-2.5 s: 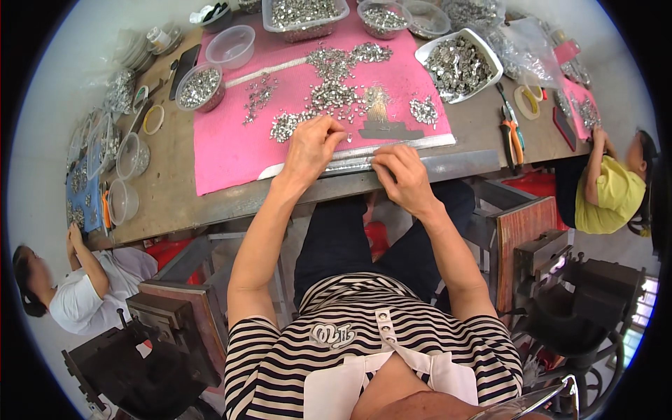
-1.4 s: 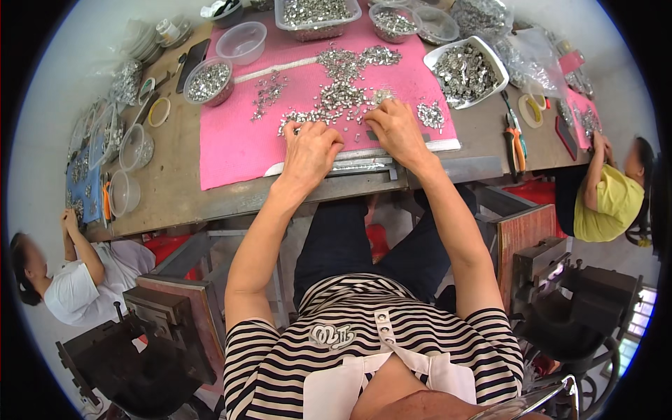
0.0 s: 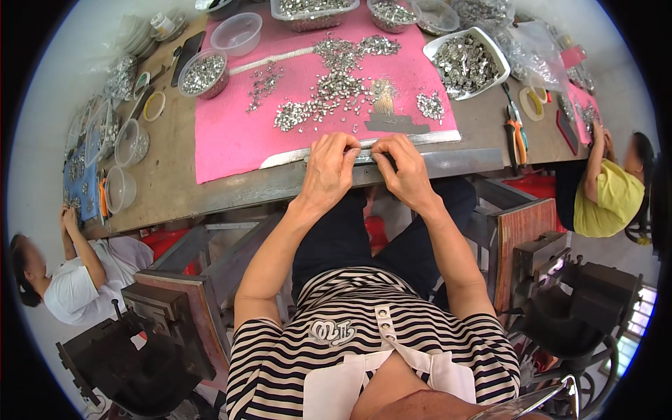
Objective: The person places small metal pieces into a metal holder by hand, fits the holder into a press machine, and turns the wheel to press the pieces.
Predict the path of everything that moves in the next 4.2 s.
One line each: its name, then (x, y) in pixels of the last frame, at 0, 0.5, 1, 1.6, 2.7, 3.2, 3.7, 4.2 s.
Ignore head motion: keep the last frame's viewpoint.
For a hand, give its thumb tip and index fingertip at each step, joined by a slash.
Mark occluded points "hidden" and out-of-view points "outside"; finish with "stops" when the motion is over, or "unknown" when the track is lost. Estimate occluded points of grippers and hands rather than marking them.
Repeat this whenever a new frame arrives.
left hand: (354, 149)/(354, 146) (363, 155)/(362, 151) (364, 161)/(364, 154) (361, 164)/(357, 151) (361, 129)/(357, 124) (349, 98)/(347, 95) (381, 109)/(379, 106) (377, 111)/(374, 108)
right hand: (376, 156)/(377, 151) (395, 147)/(391, 141) (380, 139)/(375, 133) (371, 139)/(372, 135) (404, 137)/(400, 128) (393, 125)/(396, 121) (400, 129)/(404, 127) (380, 152)/(384, 148)

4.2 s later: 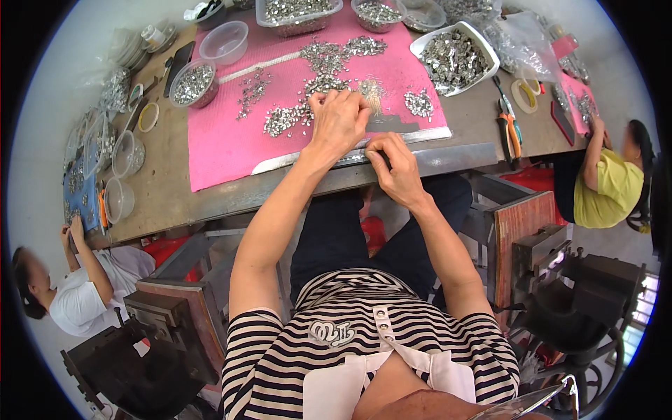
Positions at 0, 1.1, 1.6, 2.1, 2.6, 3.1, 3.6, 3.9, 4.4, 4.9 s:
left hand: (366, 111)/(363, 109) (355, 124)/(352, 123) (343, 133)/(340, 130) (345, 135)/(342, 133) (346, 136)/(341, 134) (345, 136)/(340, 134) (344, 135)/(342, 130) (336, 129)/(335, 126) (344, 149)/(340, 145) (353, 153)/(352, 151)
right hand: (370, 153)/(373, 149) (368, 154)/(370, 151) (368, 156)/(372, 153) (366, 157)/(370, 154) (366, 163)/(365, 157) (366, 161)/(366, 154) (369, 158)/(369, 153) (367, 159)/(368, 153) (371, 158)/(370, 151) (387, 148)/(385, 144)

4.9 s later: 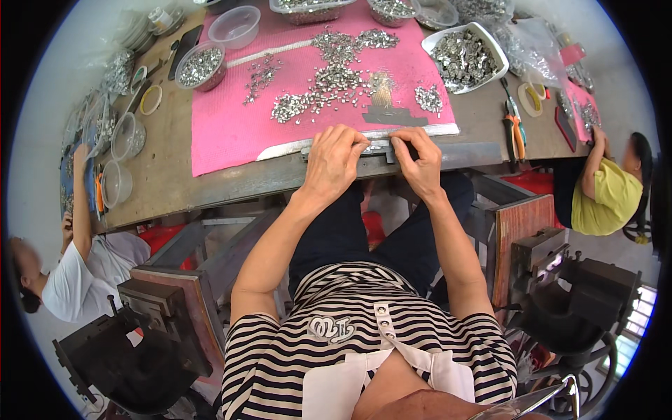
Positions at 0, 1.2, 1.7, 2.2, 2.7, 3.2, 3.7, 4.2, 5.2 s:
long metal holder: (368, 149) (355, 148) (354, 149) (353, 146) (344, 150) (334, 152) stops
left hand: (361, 144)/(360, 142) (357, 155)/(353, 135) (357, 155)/(353, 134) (355, 153)/(352, 131) (330, 139)/(328, 124) (266, 86)/(263, 69) (276, 78)/(275, 68) (270, 72)/(269, 70) (319, 114)/(325, 107)
right hand: (394, 141)/(393, 136) (375, 140)/(379, 138) (373, 144)/(376, 141) (372, 144)/(374, 140) (374, 151)/(374, 145) (286, 75)/(285, 68) (283, 70)/(281, 67) (304, 77)/(306, 73) (356, 125)/(359, 120)

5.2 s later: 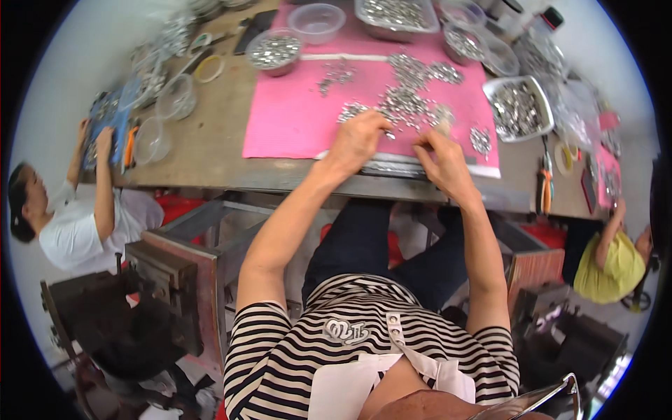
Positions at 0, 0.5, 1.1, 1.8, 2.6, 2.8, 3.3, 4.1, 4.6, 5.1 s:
left hand: (386, 131)/(392, 126) (372, 132)/(377, 126) (365, 148)/(366, 144) (353, 142)/(352, 138) (378, 168)/(378, 162) (381, 170)/(383, 164) (362, 132)/(366, 128) (361, 133)/(363, 130) (369, 143)/(368, 139) (391, 168)/(391, 164)
right hand: (416, 151)/(420, 147) (397, 171)/(399, 167) (396, 169)/(396, 165) (389, 136)/(396, 134) (398, 153)/(401, 149) (400, 169)/(403, 165) (398, 166)/(396, 159) (409, 147)/(412, 144) (408, 148)/(405, 143) (410, 151)/(414, 148)

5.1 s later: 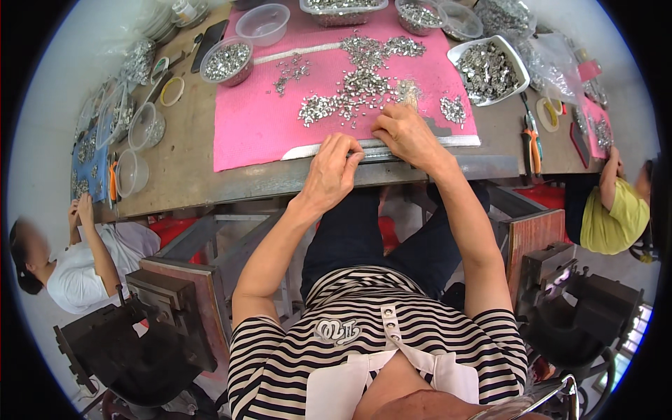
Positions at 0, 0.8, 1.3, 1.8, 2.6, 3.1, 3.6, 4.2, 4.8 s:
long metal holder: (374, 155) (360, 156) (356, 158) (356, 157) (372, 156) (372, 155) (362, 157) stops
left hand: (358, 154)/(356, 150) (353, 129)/(355, 123) (348, 133)/(345, 130) (345, 136)/(343, 132) (365, 155)/(364, 149) (371, 157)/(370, 152) (340, 124)/(337, 119) (347, 126)/(342, 122) (360, 125)/(358, 121)
right hand: (375, 132)/(379, 129) (376, 143)/(380, 137) (371, 155)/(376, 150) (372, 148)/(373, 143) (382, 152)/(385, 148) (382, 156)/(384, 151) (354, 121)/(357, 116) (370, 129)/(372, 127) (375, 130)/(377, 125)

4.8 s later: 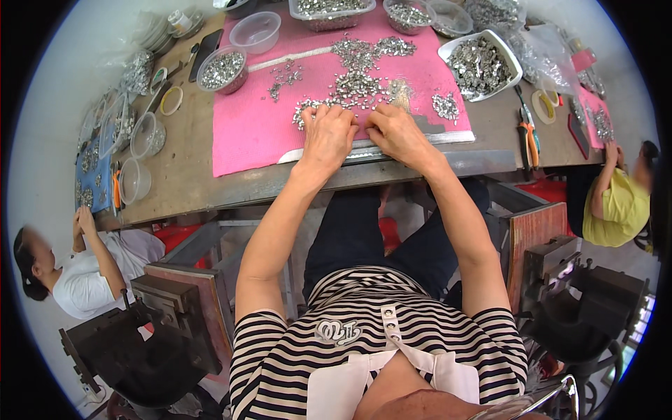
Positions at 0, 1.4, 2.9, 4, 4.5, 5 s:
long metal holder: (361, 155) (354, 156) (550, 270) hidden (551, 268) (553, 281)
black spoked press wheel: (571, 378) (571, 378) (578, 385) (568, 383) (575, 386) (587, 378)
left hand: (354, 127)/(352, 123) (345, 169)/(335, 142) (541, 282)/(559, 255) unknown
right hand: (369, 130)/(370, 125) (388, 157)/(386, 146) (528, 404)/(527, 413) unknown

